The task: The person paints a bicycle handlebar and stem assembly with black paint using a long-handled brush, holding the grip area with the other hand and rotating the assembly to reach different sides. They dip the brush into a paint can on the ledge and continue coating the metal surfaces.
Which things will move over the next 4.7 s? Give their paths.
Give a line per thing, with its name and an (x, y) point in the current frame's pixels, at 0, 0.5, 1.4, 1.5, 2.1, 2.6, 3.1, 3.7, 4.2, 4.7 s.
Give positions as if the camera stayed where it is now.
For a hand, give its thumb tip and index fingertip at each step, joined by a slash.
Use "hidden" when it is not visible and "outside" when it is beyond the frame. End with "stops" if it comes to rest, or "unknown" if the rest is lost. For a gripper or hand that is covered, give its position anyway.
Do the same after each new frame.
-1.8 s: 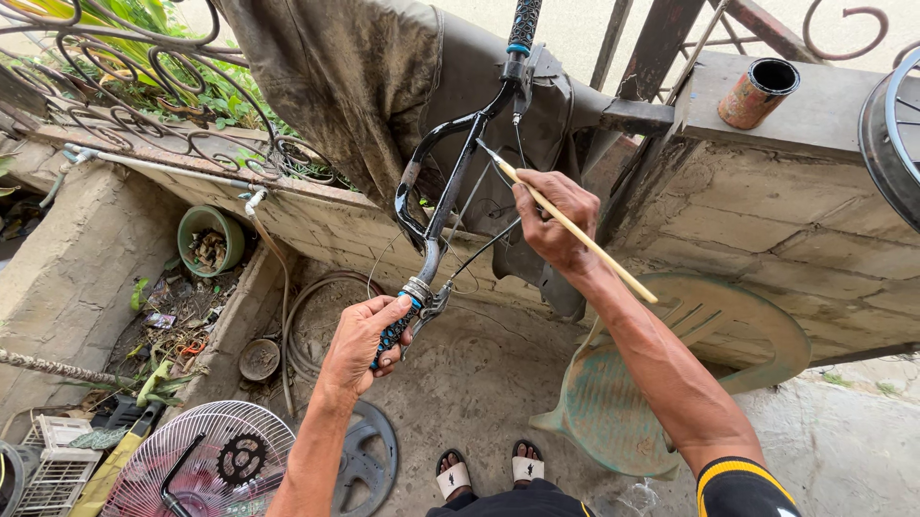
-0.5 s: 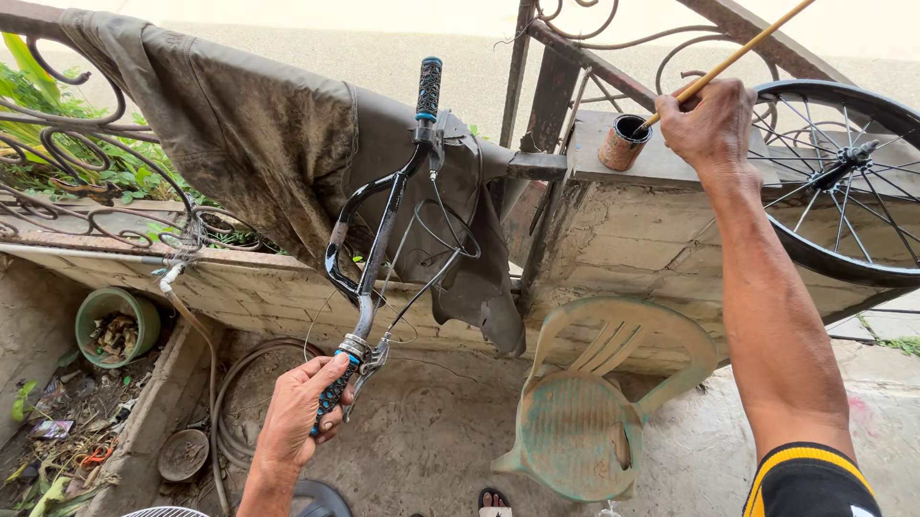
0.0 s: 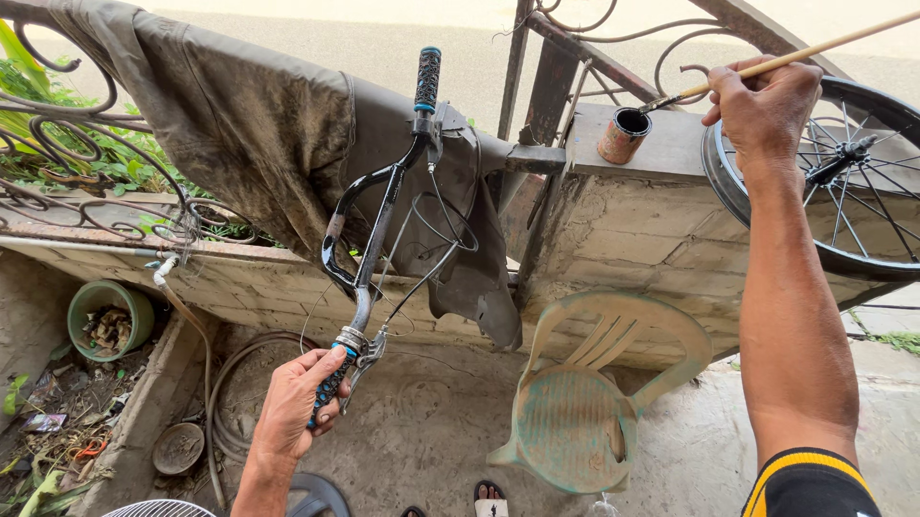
long wooden-handled paintbrush: (783, 60) (732, 91) (489, 220) (493, 215) (495, 189) (494, 190) (480, 242) (457, 282) (463, 311) (485, 213)
right hand: (718, 77)/(716, 76) (722, 86)/(719, 88) (417, 250)/(416, 245) (418, 243)/(415, 238) (426, 214)/(424, 210) (425, 221)/(422, 216) (406, 265)/(405, 263) (387, 293)/(385, 285) (394, 314)/(383, 306) (421, 241)/(413, 234)

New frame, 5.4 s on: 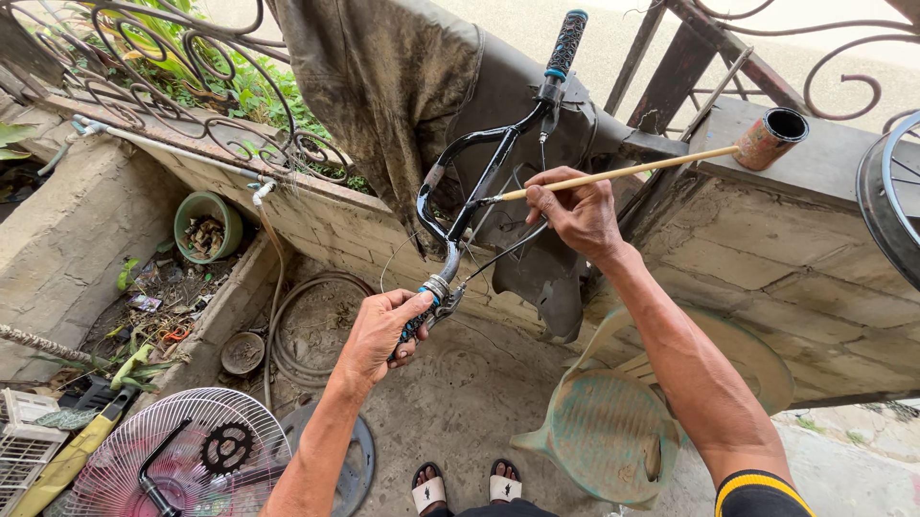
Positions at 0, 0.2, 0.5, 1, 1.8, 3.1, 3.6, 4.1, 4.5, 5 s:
long wooden-handled paintbrush: (608, 174) (611, 165) (620, 159) (626, 156) (609, 212) (557, 297) (609, 224) (632, 197) (628, 192) (638, 169)
right hand: (530, 191)/(528, 187) (534, 180)/(531, 179) (542, 173)/(540, 170) (546, 163)/(545, 160) (533, 198)/(531, 192) (511, 253)/(513, 242) (541, 231)/(538, 222) (559, 194)/(557, 189) (556, 197)/(554, 190) (569, 164)/(569, 159)

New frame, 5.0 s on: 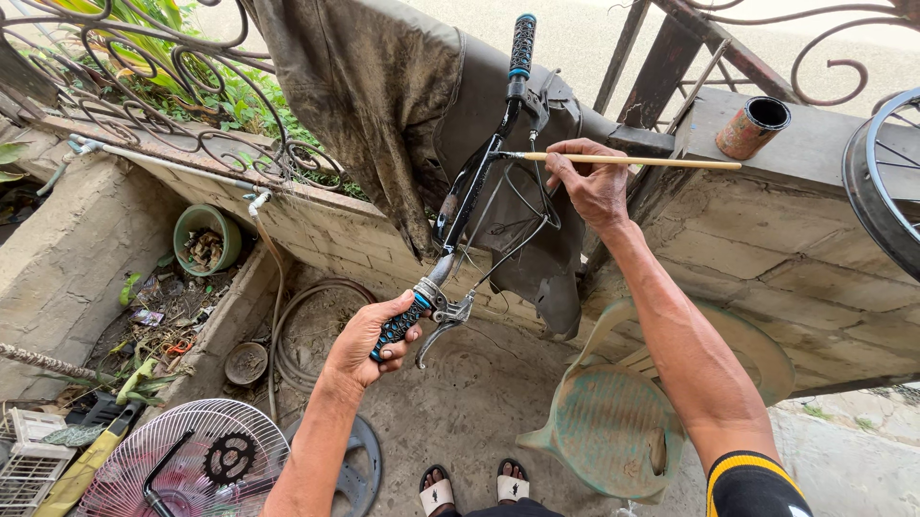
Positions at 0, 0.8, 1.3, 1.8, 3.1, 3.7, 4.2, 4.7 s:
black bicycle handlebar with grips and brake cables: (473, 191) (478, 190) (478, 191) (480, 192) (475, 248) (512, 255) (504, 257) (464, 265)
long wooden-handled paintbrush: (617, 159) (579, 242) (588, 255) (607, 241) (744, 289) (650, 326) (650, 335) (663, 335)
left hand: (404, 292)/(421, 310) (403, 290)/(422, 310) (404, 290)/(419, 310) (403, 291)/(422, 313) (396, 387)/(395, 389) (418, 398)/(428, 388) (408, 401)/(417, 394) (388, 414)/(379, 405)
right hand: (548, 157)/(548, 152) (526, 213)/(527, 203) (517, 249)/(517, 240) (533, 230)/(532, 221) (720, 263)/(716, 240) (649, 290)/(659, 262) (645, 297)/(646, 277) (662, 294)/(670, 274)

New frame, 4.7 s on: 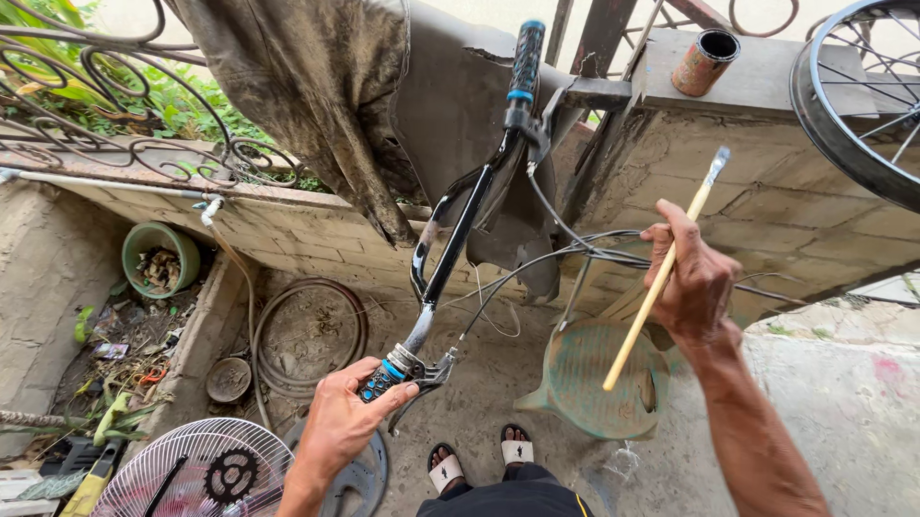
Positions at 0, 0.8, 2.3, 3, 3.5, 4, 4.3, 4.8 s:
black bicycle handlebar with grips and brake cables: (460, 233) (471, 239) (490, 213) (488, 213) (490, 212) (489, 216) stops
long wooden-handled paintbrush: (666, 267) (660, 285) (641, 253) (601, 211) (599, 206) (683, 189) outside outside
left hand: (410, 391)/(397, 386) (424, 403)/(416, 403) (435, 342)/(429, 336) (423, 341)/(422, 335) (422, 341)/(424, 334) (419, 342)/(420, 340) (418, 343)/(422, 339) (423, 342)/(431, 328)
right hand: (659, 228)/(665, 207) (651, 242)/(655, 225) (571, 254)/(564, 253) (536, 231)/(534, 233) (538, 228)/(535, 231) (604, 181)/(597, 184) outside outside

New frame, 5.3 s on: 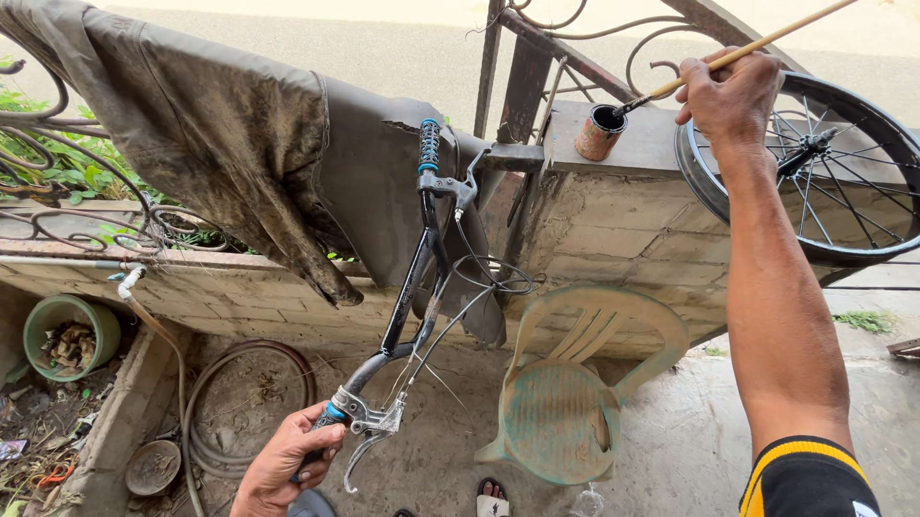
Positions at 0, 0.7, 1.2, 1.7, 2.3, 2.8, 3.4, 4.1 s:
long wooden-handled paintbrush: (733, 56) (649, 204) (518, 307) (513, 297) (512, 293) (518, 266) (518, 274) (526, 300)
right hand: (692, 62)/(689, 72) (594, 196)/(586, 204) (468, 276)/(469, 263) (461, 266)/(459, 255) (461, 260)/(460, 250) (467, 235)/(469, 222) (466, 239)/(466, 231) (474, 270)/(474, 261)

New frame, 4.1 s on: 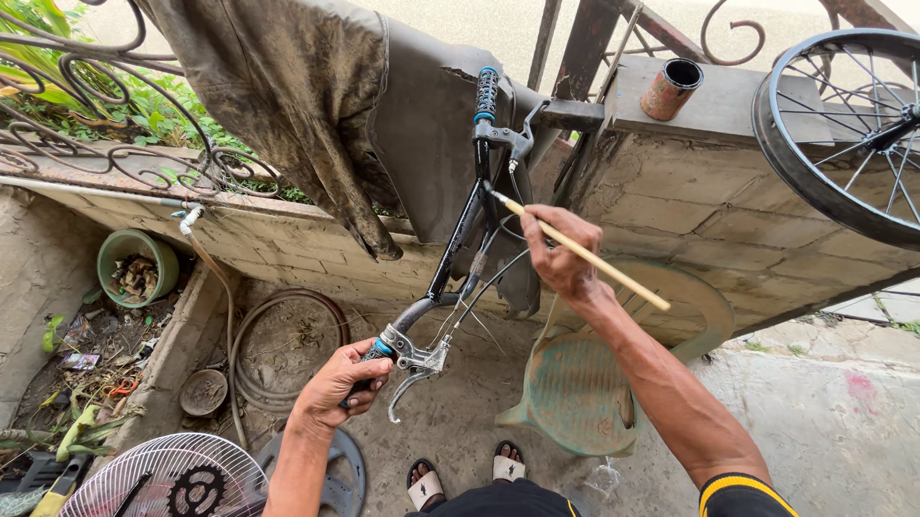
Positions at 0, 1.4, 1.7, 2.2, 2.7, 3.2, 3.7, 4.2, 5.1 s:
long wooden-handled paintbrush: (578, 248) (567, 252) (560, 267) (613, 251) outside outside outside (844, 40) (600, 238)
right hand: (528, 215)/(528, 206) (513, 220)/(513, 214) (498, 242)/(498, 237) (542, 221)/(537, 219) (770, 20)/(773, 29) (755, 23)/(756, 26) (801, 8)/(799, 16) (816, 23)/(810, 30) (532, 239)/(528, 235)

